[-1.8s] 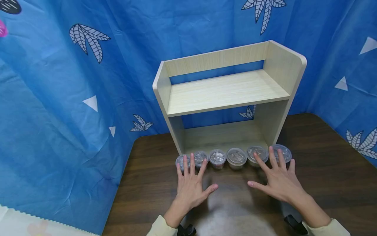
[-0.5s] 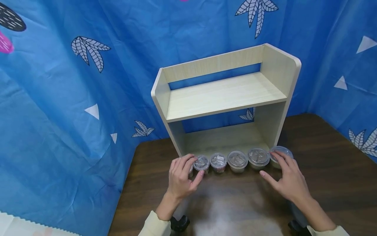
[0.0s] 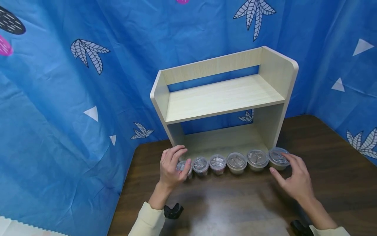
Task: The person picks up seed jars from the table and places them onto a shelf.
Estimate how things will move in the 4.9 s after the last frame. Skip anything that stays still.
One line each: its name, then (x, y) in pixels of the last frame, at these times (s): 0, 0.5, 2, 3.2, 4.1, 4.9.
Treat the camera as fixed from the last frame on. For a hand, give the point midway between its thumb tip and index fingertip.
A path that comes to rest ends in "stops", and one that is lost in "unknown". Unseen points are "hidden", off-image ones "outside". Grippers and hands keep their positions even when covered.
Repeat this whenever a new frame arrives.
left hand: (187, 155) (176, 145) (153, 109) (152, 94) stops
right hand: (278, 163) (285, 162) (284, 160) (284, 159) (283, 160) (287, 162)

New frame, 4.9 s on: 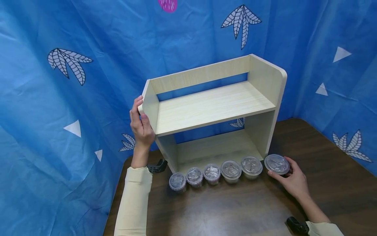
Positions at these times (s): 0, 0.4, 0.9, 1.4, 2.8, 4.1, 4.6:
clear lidded jar of yellow seeds: (276, 166) (280, 166) (282, 163) (285, 162) (288, 143) (281, 125) (279, 118)
right hand: (280, 167) (284, 167) (286, 164) (291, 159) (292, 140) (285, 120) (283, 112)

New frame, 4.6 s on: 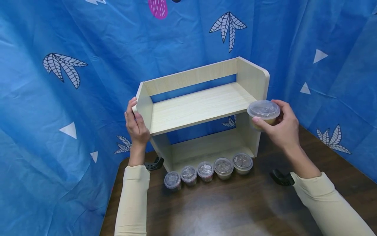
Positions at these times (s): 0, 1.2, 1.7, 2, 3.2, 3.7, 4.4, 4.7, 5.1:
clear lidded jar of yellow seeds: (263, 114) (257, 104) (253, 102) (250, 101) (243, 99) (239, 98) (236, 96) stops
right hand: (266, 109) (259, 99) (255, 96) (253, 95) (246, 93) (242, 93) (239, 91) stops

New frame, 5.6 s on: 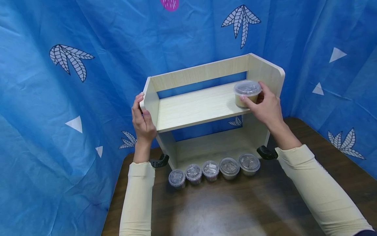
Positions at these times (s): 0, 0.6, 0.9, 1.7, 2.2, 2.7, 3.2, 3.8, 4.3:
right hand: (252, 88) (255, 87) (258, 88) (262, 102) (267, 108) (270, 114) (271, 123) (271, 131) (270, 136)

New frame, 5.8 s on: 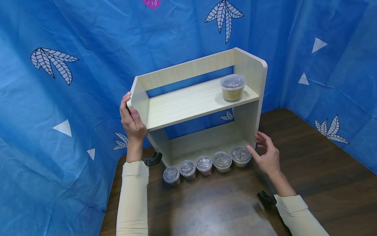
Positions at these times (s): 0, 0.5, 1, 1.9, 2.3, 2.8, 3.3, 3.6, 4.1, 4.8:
right hand: (254, 140) (253, 144) (253, 147) (249, 152) (247, 154) (246, 155) stops

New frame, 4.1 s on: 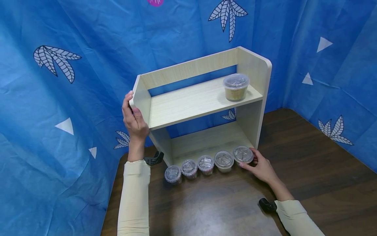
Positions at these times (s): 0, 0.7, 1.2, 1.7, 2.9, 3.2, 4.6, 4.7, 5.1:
clear lidded jar of pale seeds: (243, 157) (243, 157) (244, 156) (246, 155) (249, 148) (249, 146) (240, 138) (240, 137) (240, 134)
right hand: (247, 157) (248, 157) (248, 157) (250, 155) (254, 148) (253, 146) (245, 138) (245, 137) (245, 133)

